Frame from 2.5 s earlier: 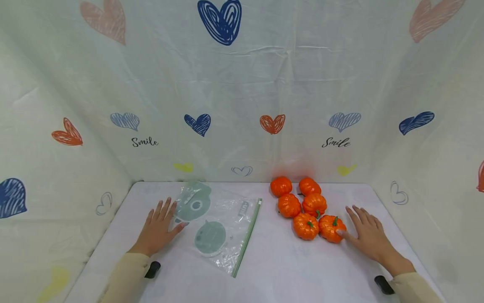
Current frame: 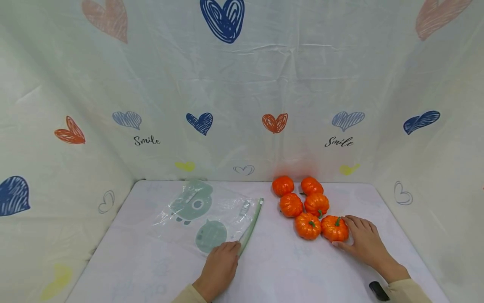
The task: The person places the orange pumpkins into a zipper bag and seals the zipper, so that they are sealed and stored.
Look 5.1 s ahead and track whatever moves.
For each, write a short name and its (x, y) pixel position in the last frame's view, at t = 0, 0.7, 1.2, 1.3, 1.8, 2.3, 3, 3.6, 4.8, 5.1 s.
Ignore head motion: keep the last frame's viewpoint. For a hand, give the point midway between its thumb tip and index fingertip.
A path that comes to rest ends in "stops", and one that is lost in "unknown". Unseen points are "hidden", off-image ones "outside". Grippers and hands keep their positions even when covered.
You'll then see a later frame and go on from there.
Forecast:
small orange pumpkin: (334, 228) (338, 222) (322, 221) (314, 223) (279, 231) (254, 235) (239, 234) (233, 235) (217, 231) (217, 231)
left hand: (236, 255) (232, 250) (232, 248) (232, 248) (232, 246) (233, 246) (235, 245) (233, 244) stops
right hand: (338, 234) (343, 229) (326, 228) (319, 228) (281, 235) (256, 240) (240, 238) (240, 239) (279, 227) (302, 227)

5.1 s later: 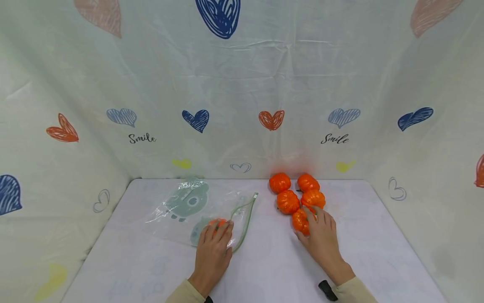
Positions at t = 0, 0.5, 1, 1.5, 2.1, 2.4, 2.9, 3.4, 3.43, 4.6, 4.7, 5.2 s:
small orange pumpkin: (303, 221) (303, 221) (304, 222) (297, 233) (261, 234) (247, 232) (237, 231) (232, 231) (232, 231) (225, 230) stops
right hand: (299, 224) (311, 228) (308, 230) (300, 242) (264, 242) (250, 238) (237, 236) (238, 237) (238, 237) (291, 219) (300, 216) (320, 205)

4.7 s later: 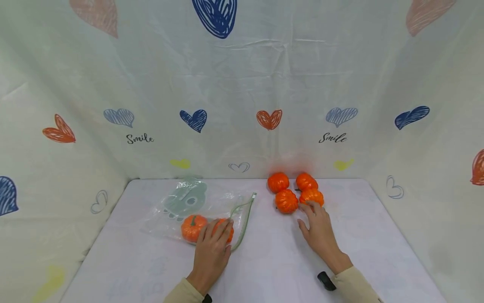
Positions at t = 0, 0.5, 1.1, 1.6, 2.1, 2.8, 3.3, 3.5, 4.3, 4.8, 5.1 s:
small orange pumpkin: (312, 199) (312, 199) (310, 200) (310, 199) (311, 203) (306, 214) (286, 221) (278, 223) (251, 219) (243, 218) (238, 216)
right hand: (298, 215) (318, 204) (315, 204) (316, 203) (317, 207) (312, 219) (291, 226) (281, 227) (253, 224) (242, 223) (238, 222)

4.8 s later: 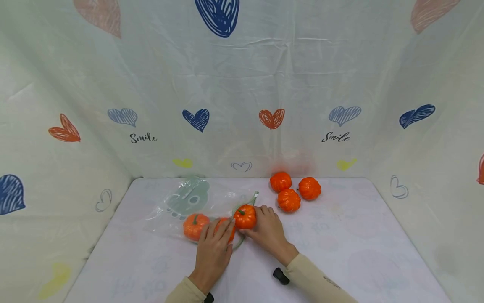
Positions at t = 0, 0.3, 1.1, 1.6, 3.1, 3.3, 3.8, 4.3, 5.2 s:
small orange pumpkin: (245, 217) (241, 215) (235, 213) (215, 202) stops
small orange pumpkin: (289, 200) (289, 200) (289, 200) (289, 200) (267, 214) (258, 220) (244, 222) (239, 219) (234, 212)
right hand: (245, 223) (241, 221) (241, 220) (273, 210) (268, 217) (259, 224) (244, 226) (237, 221) (238, 219)

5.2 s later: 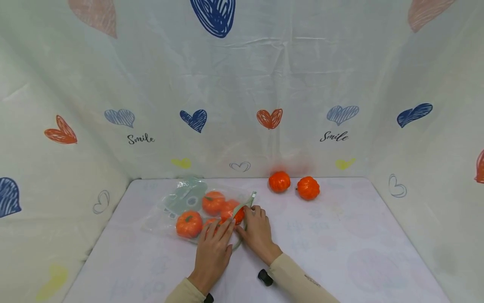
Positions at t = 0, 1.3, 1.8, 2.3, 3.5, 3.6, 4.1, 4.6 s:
small orange pumpkin: (308, 188) (308, 188) (307, 187) (308, 190) (276, 211) (273, 214) (257, 221) (248, 224)
right hand: (237, 220) (313, 192) (310, 191) (310, 193) (277, 216) (273, 218) (257, 225) (247, 227)

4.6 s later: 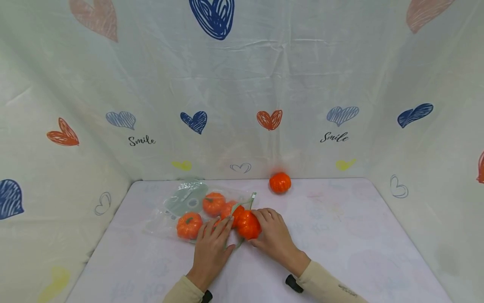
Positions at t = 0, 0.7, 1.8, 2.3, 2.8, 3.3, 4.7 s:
small orange pumpkin: (249, 225) (241, 223) (235, 224) (235, 222) (228, 215) stops
small orange pumpkin: (280, 183) (280, 183) (280, 183) (280, 183) (280, 183) (280, 183) (274, 199)
right hand: (247, 229) (239, 227) (233, 226) (240, 227) (235, 221) (272, 200) (276, 203)

